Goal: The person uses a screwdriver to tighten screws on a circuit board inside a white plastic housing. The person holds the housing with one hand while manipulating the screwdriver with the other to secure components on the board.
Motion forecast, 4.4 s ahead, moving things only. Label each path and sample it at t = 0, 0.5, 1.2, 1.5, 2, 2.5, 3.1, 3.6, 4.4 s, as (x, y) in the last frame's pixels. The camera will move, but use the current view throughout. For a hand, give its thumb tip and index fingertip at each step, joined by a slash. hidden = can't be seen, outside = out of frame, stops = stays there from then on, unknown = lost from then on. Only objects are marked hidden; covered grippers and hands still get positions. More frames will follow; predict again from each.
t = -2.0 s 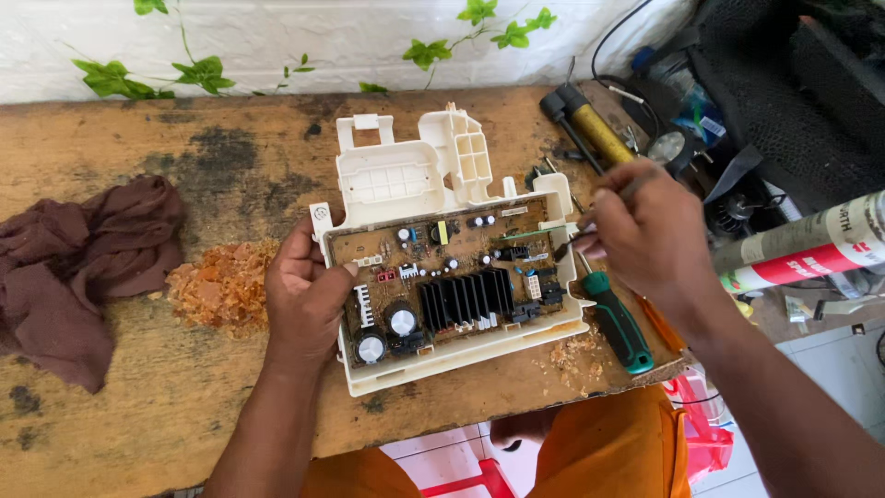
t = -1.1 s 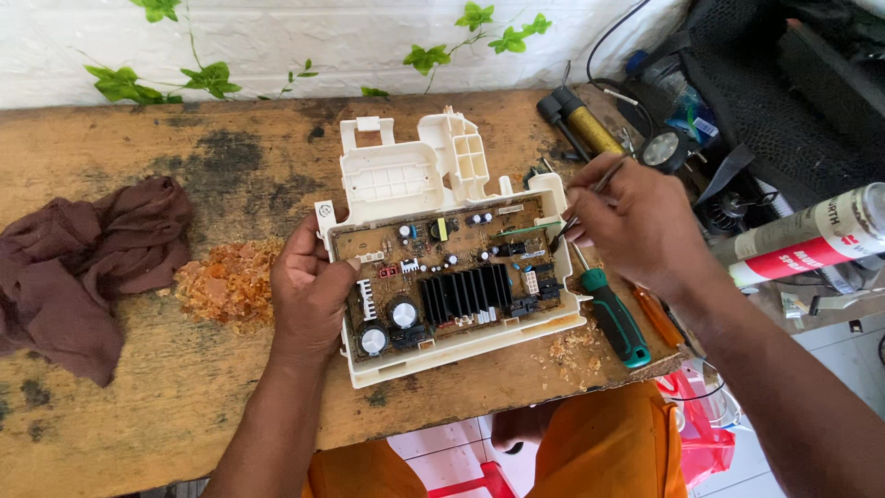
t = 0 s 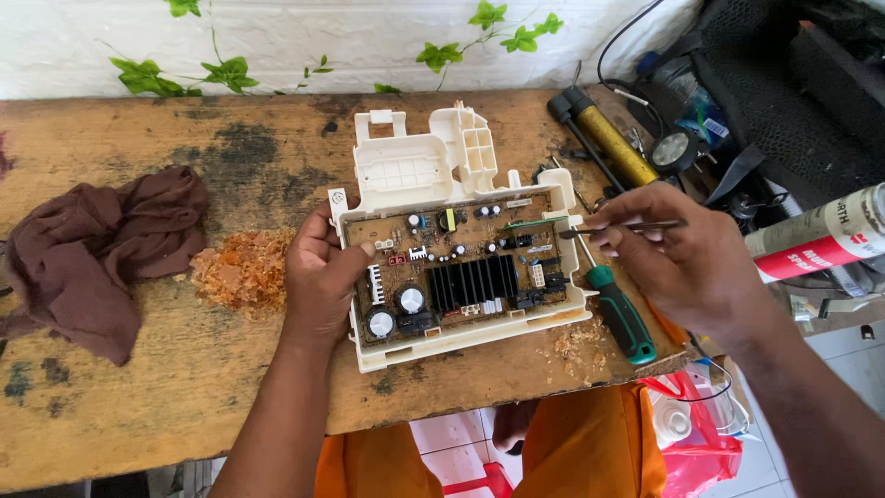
thin metal flat-tipped tool: (622, 228) (608, 230) (607, 219) (607, 215) (606, 207) (603, 208) hidden hidden (622, 203)
right hand: (607, 235)/(599, 223) (595, 225)/(589, 229) (527, 271)/(529, 266) (565, 224)/(565, 226) (596, 204)/(583, 218) (592, 205)/(583, 222) (524, 259)/(540, 257) (572, 223)/(566, 218) (603, 192)/(594, 196)

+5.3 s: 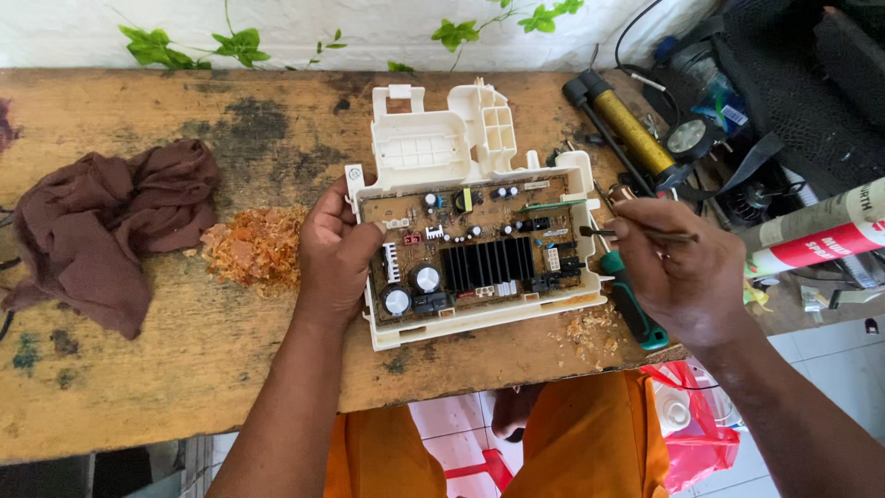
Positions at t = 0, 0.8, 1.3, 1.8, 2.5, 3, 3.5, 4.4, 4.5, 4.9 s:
thin metal flat-tipped tool: (639, 235) (641, 231) (634, 221) (617, 189) (631, 196) (645, 227) (620, 192) (642, 187) (621, 192) (602, 175)
right hand: (622, 220)/(622, 214) (633, 214)/(626, 215) (619, 204)/(611, 232) (599, 176)/(587, 161) (625, 183)/(612, 173) (633, 210)/(628, 200) (603, 189)/(590, 180) (619, 173)/(617, 193) (601, 176)/(603, 181) (590, 162)/(594, 163)

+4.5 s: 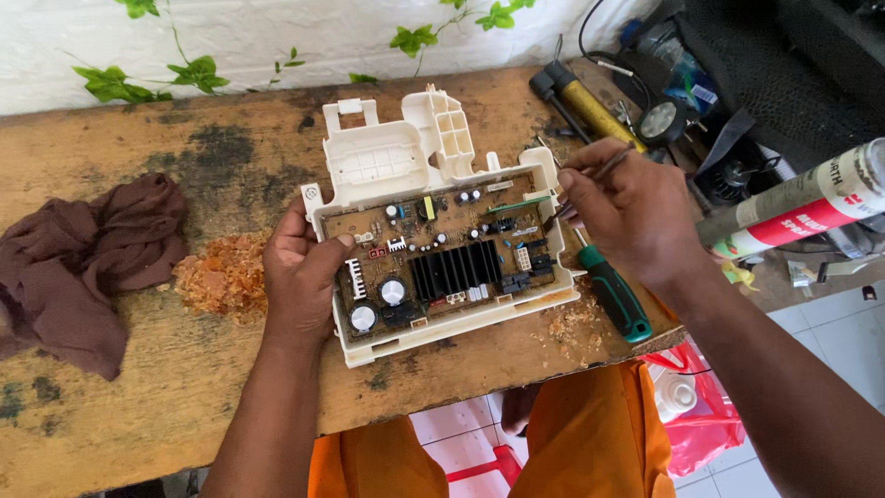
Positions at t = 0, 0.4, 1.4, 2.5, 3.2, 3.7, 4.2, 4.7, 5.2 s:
thin metal flat-tipped tool: (588, 187) (569, 170) (607, 233) hidden (587, 188) (590, 179) (581, 187) (585, 191) (573, 176)
right hand: (566, 172)/(569, 176) (554, 159)/(560, 158) (579, 228)/(601, 250) (537, 204)/(541, 207) (565, 182)/(557, 183) (572, 168)/(564, 172) (563, 188)/(557, 188) (567, 178)/(565, 189) (544, 180)/(535, 185)

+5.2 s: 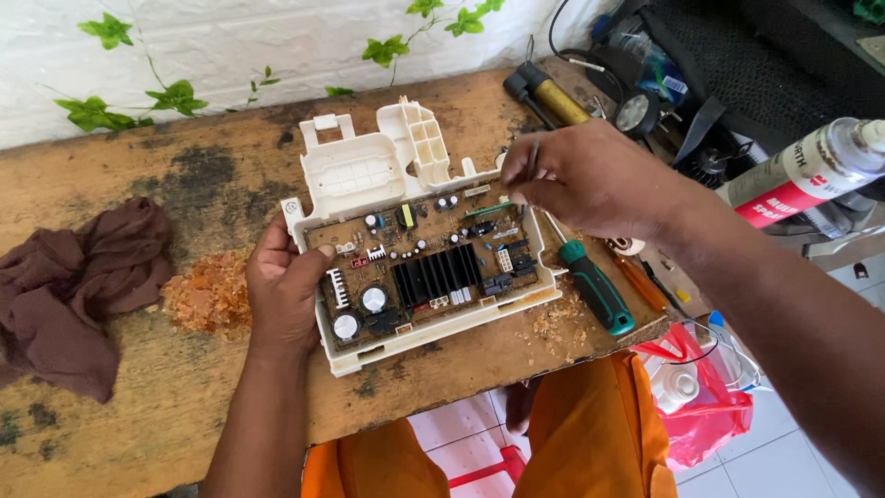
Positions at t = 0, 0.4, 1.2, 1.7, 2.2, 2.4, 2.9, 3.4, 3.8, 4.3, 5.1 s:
thin metal flat-tipped tool: (543, 174) (534, 163) (539, 171) (547, 170) (554, 192) (572, 221) (588, 239) (590, 249) (574, 215) (576, 240) (558, 189)
right hand: (512, 180)/(504, 186) (526, 163)/(518, 171) (511, 170)/(517, 171) (532, 146)/(535, 158) (535, 183)/(530, 191) (551, 213)/(544, 207) (585, 227)/(572, 228) (582, 231)/(575, 231) (568, 191)/(556, 172) (562, 218)/(551, 201) (551, 179)/(533, 171)

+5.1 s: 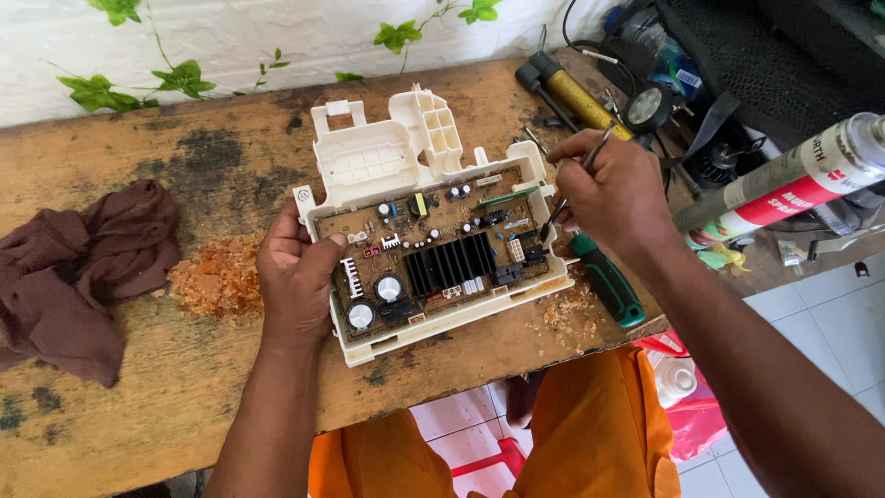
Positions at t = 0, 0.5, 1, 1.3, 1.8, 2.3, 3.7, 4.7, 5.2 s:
thin metal flat-tipped tool: (577, 181) (573, 203) (586, 206) (578, 184) (596, 226) (575, 209) (602, 226) (572, 191) (565, 188)
right hand: (570, 171)/(551, 163) (562, 188)/(546, 178) (570, 186)/(552, 176) (572, 176)/(548, 170) (596, 212)/(561, 194) (569, 194)/(544, 183) (596, 222)/(580, 198) (568, 190)/(549, 195) (557, 187)/(537, 193)

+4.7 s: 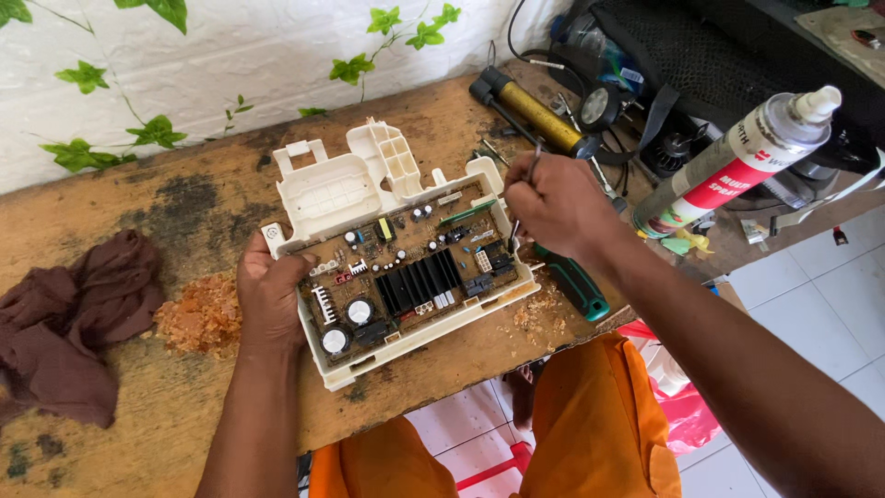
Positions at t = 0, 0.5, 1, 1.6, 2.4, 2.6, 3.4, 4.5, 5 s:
thin metal flat-tipped tool: (524, 195) (518, 193) (517, 193) (570, 272) (519, 197) (516, 194) (546, 219) (551, 230) (539, 201)
right hand: (519, 194)/(504, 201) (509, 193)/(493, 200) (512, 192)/(496, 202) (558, 263)/(537, 259) (511, 191)/(503, 201) (507, 190)/(498, 200) (529, 212)/(518, 199) (529, 233)/(525, 215) (525, 214)/(512, 210)

